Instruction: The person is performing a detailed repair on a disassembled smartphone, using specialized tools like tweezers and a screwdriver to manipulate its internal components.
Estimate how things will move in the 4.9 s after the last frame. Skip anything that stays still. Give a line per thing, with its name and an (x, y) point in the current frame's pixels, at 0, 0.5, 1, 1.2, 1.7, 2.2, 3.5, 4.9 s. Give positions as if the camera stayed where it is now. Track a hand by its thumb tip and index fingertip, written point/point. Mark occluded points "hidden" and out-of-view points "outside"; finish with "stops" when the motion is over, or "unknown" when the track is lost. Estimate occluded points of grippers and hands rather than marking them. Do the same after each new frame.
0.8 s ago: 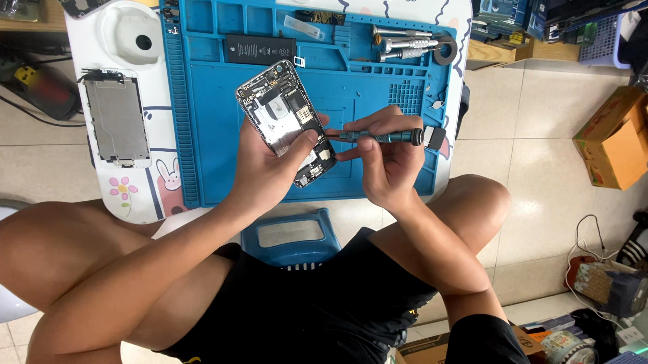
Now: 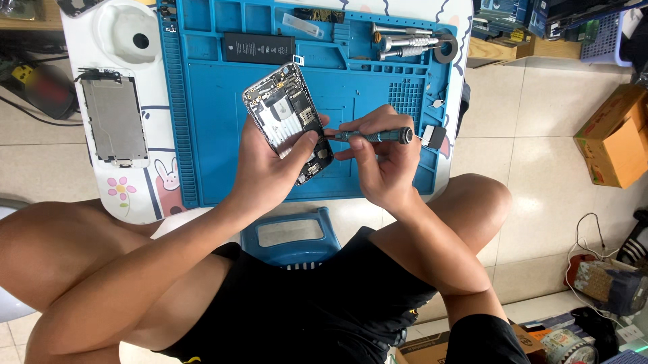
opened smartphone chassis: (288, 122) (288, 119) (291, 90) (290, 90) (295, 72) (278, 87) (287, 52) (275, 81)
teal precision screwdriver: (369, 135) (362, 143) (352, 139) (350, 137) (350, 120) (329, 124) (353, 99) (350, 128)
left hand: (312, 139)/(302, 103) (312, 134)/(303, 102) (306, 105)/(302, 120) (303, 106)/(300, 118) (302, 89)/(302, 60) (293, 105)/(288, 80) (300, 70)/(304, 72) (292, 99)/(285, 112)
right hand: (355, 139)/(363, 131) (341, 140)/(352, 134) (341, 134)/(346, 128) (336, 137)/(342, 128) (345, 121)/(356, 120) (323, 123)/(325, 123) (347, 97)/(349, 93) (341, 126)/(339, 118)

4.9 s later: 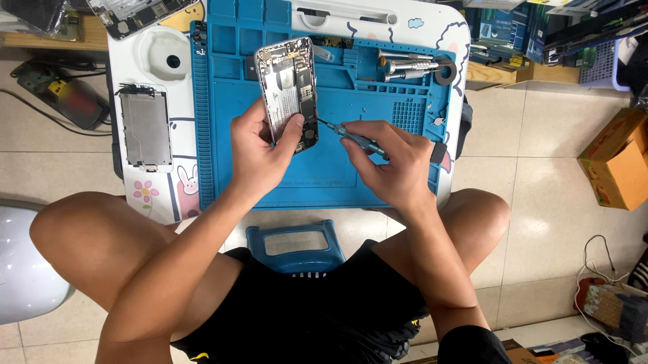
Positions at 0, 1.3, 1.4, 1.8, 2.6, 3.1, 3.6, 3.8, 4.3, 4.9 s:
opened smartphone chassis: (290, 96) (294, 106) (294, 107) (297, 110) (296, 118) stops
teal precision screwdriver: (354, 139) (359, 148) (359, 149) (348, 154) (351, 157) (351, 155) (351, 158) (354, 158) (352, 161) (348, 162)
left hand: (304, 112)/(297, 123) (308, 121)/(298, 138) (308, 120)/(298, 137) (301, 123)/(292, 145) (304, 128)/(292, 155) (304, 126)/(294, 152) (304, 129)/(295, 154) stops
right hand: (346, 136)/(345, 129) (348, 144)/(350, 140) (348, 144)/(350, 140) (347, 150)/(342, 146) (343, 154)/(356, 155) (339, 157)/(351, 145) (345, 154)/(344, 148) (348, 156)/(360, 154) (338, 162)/(350, 145) (343, 160)/(341, 153)

